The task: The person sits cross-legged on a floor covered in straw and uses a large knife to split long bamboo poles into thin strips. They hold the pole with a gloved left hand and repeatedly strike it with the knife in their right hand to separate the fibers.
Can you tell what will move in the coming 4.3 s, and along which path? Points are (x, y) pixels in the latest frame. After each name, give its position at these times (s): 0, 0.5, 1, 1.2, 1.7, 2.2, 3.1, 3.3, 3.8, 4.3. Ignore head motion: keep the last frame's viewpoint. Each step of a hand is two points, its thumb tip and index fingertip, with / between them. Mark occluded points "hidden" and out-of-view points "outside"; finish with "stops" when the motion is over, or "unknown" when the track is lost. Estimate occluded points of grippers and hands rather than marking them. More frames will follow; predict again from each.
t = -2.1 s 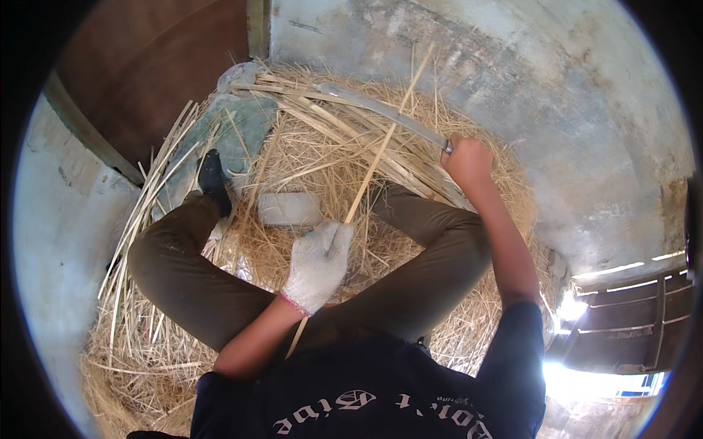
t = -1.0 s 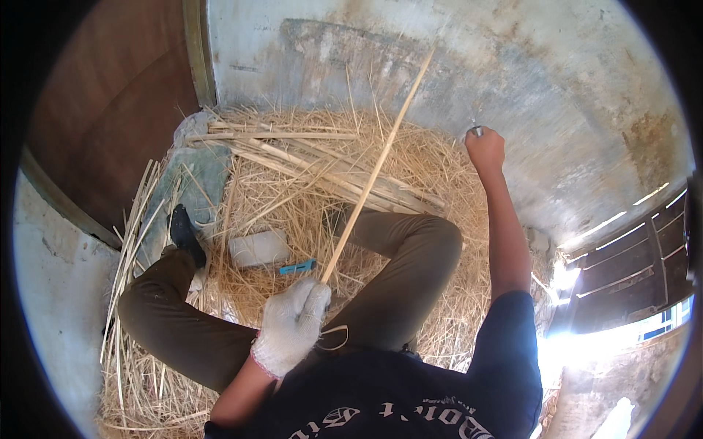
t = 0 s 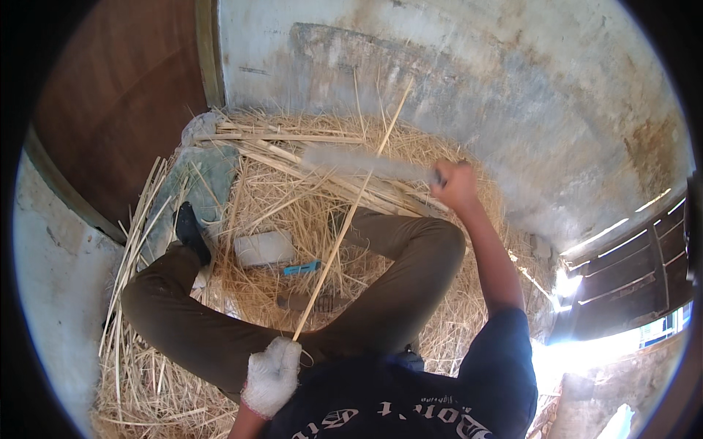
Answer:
large knife with wooden handle: (384, 167) (445, 137) (439, 132) (438, 130) (457, 133) (409, 129) (419, 123) (417, 122) (426, 145) (418, 128)
thin pale bamboo strip: (354, 209) (249, 205) (85, 212) hidden hidden hidden hidden hidden hidden hidden
left hand: (296, 351)/(295, 354) (208, 342)/(208, 337) (88, 310)/(74, 299) (170, 351)/(171, 356) (83, 263)/(62, 269) (268, 186)/(257, 185) (336, 194)/(330, 181) (337, 196)/(330, 182) (339, 183)/(335, 182) (358, 176)/(360, 170)
right hand: (432, 174)/(439, 171) (444, 173)/(449, 182) (439, 176)/(445, 184) (439, 174)/(446, 183) (433, 132)/(441, 151) (384, 154)/(397, 172) (388, 173)/(395, 184) (388, 171)/(394, 183) (422, 165)/(420, 173) (413, 144)/(415, 160)

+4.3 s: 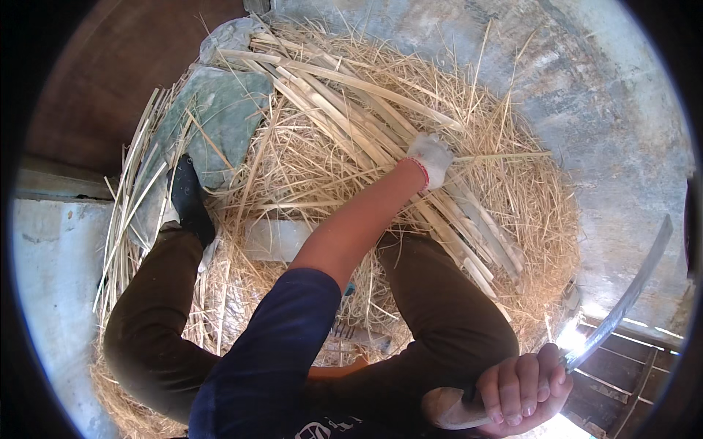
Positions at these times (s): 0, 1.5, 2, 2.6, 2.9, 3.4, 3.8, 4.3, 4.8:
large knife with wooden handle: (602, 329) (583, 346) (574, 346) (578, 386) (588, 366) (591, 364) (580, 382) (587, 385) (557, 338)
wide greenish bamboo slat: hidden (507, 205) hidden hidden hidden hidden (493, 163) hidden (83, 183)
left hand: (438, 170)/(442, 159) (503, 194)/(501, 182) unknown
right hand: (577, 369)/(556, 393) (561, 357)/(551, 384) (544, 345)/(515, 364) (568, 375)/(550, 395) (583, 373)/(569, 391) (584, 379)/(574, 389) (566, 379)/(552, 399) (552, 355)/(519, 369) (468, 326)/(456, 332)

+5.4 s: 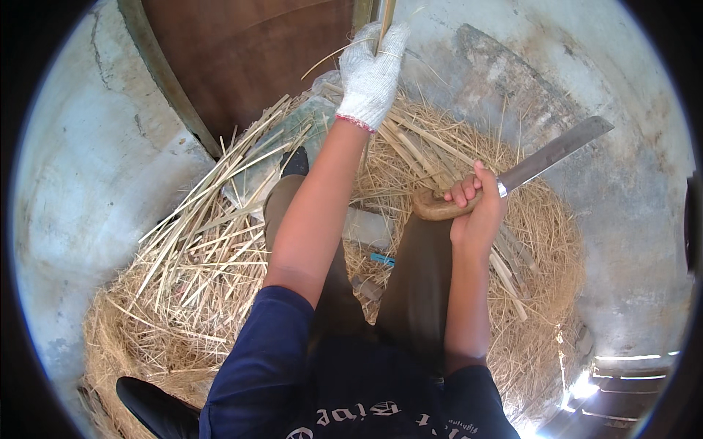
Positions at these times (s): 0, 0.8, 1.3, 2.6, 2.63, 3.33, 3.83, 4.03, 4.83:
large knife with wooden handle: (525, 170) (446, 103) (464, 114) (460, 117) (461, 118) (452, 96) (451, 111) (456, 102) (461, 95)
wide greenish bamboo slat: (383, 33) (421, 81) (456, 90) (429, 99) (429, 99) (429, 91) (444, 97) stops
left hand: (402, 29)/(396, 34) (406, 87)/(402, 95) (369, 88)/(326, 57) (405, 78)/(410, 113) (407, 80)/(411, 114) (414, 90)/(412, 114) (404, 64)/(420, 112) (392, 58)/(422, 111) (392, 60)/(416, 105)
right hand: (480, 164)/(482, 185) (393, 120)/(400, 128) (413, 125)/(418, 134) (406, 112)/(413, 120) (406, 113)/(413, 120) (404, 119)/(406, 129) (412, 121)/(410, 131) stops

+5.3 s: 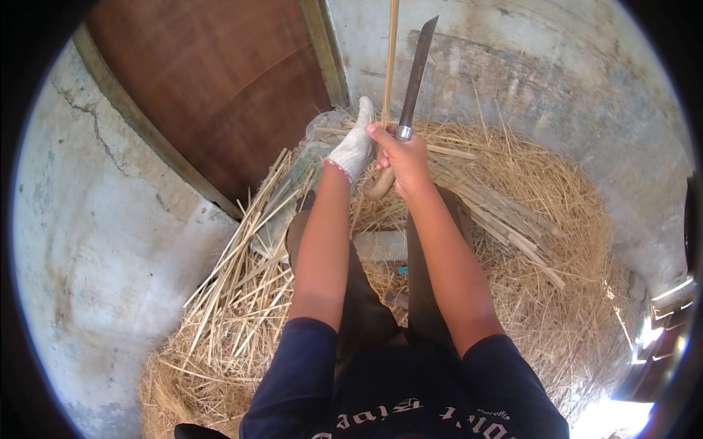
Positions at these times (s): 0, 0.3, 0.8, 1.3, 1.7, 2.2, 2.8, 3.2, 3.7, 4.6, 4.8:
large knife with wooden handle: (411, 99) (427, 100) (412, 106) (403, 103) (415, 110) (393, 114) (425, 108) (387, 110) (409, 95) (365, 106) (345, 131)
wide greenish bamboo slat: (387, 108) (406, 109) (391, 109) (388, 114) (404, 113) (383, 118) (413, 108) (378, 108) (396, 106) (335, 75) (293, 108)
left hand: (365, 97)/(394, 135) (367, 97)/(392, 123) (308, 90)/(368, 88) (345, 85)/(391, 93) (314, 94)/(359, 92) (324, 95)/(370, 90) (282, 95)/(349, 69) (304, 92)/(356, 73) (314, 75)/(340, 75) (353, 91)/(337, 70) (303, 77)/(317, 76)
right hand: (371, 129)/(378, 132) (387, 128)/(391, 133) (377, 130)/(379, 129) (374, 137)/(378, 143) (383, 133)/(389, 140) (364, 138)/(374, 146) (387, 126)/(395, 135) (360, 138)/(369, 150) (376, 133)/(381, 144) (344, 154)/(356, 165) (328, 172)/(342, 178)

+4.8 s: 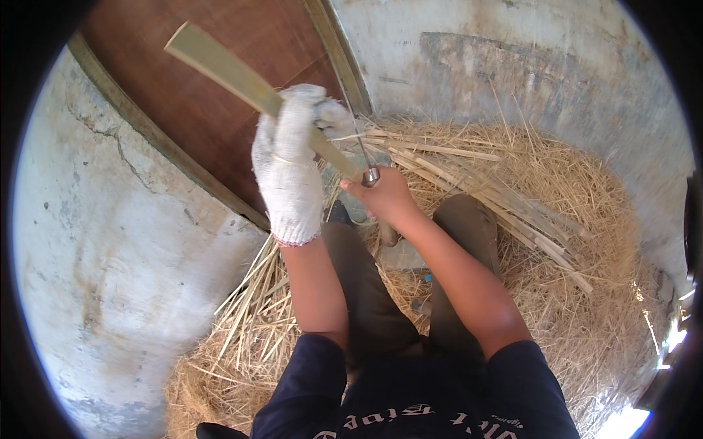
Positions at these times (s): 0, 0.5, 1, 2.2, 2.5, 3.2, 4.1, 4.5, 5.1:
large knife with wooden handle: (360, 143) (329, 125) (420, 182) (391, 210) (352, 238) (358, 217) (363, 243) (360, 249) (355, 244)
wide greenish bamboo slat: (302, 126) (272, 164) (270, 166) (265, 195) stops
left hand: (297, 101)/(316, 96) (196, 165)/(255, 151) (181, 149)/(234, 151) (173, 202)/(225, 198) (174, 205)/(223, 203) (174, 206)/(224, 203) (178, 197)/(228, 195) (178, 212)/(227, 185) (183, 201)/(227, 194)
right hand: (346, 185)/(361, 189) (355, 203)/(367, 199) (393, 248)/(399, 266) (385, 282)/(393, 291) (381, 295)/(391, 303) (381, 285)/(392, 295) (387, 288)/(398, 293) (379, 294)/(390, 301) (379, 295)/(388, 301)

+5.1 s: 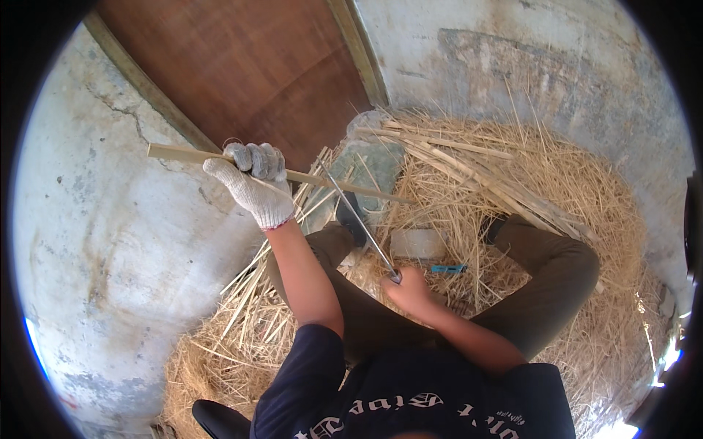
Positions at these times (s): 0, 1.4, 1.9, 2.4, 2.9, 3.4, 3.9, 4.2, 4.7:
large knife with wooden handle: (365, 228) (407, 198) (476, 226) (437, 195) (391, 195) (377, 216) (377, 214) (435, 187) (445, 190)
wide greenish bamboo slat: (286, 175) (282, 164) (282, 170) (290, 166) (287, 147) (283, 140) (287, 140) (285, 140) (291, 134)
left hand: (202, 173)/(245, 169) (220, 156)/(263, 154) (217, 161)/(259, 164) (223, 157)/(268, 159) (245, 133)/(275, 132) (255, 132)/(265, 120) (266, 128)/(267, 119) (261, 128)/(267, 121) (273, 118)/(274, 113)
right hand: (386, 280)/(394, 286) (392, 294)/(416, 295) (397, 271)/(406, 283) (402, 262)/(408, 272) (396, 264)/(407, 275) (392, 273)/(405, 287) (396, 267)/(404, 278) (408, 257)/(415, 268) (413, 251)/(423, 268)

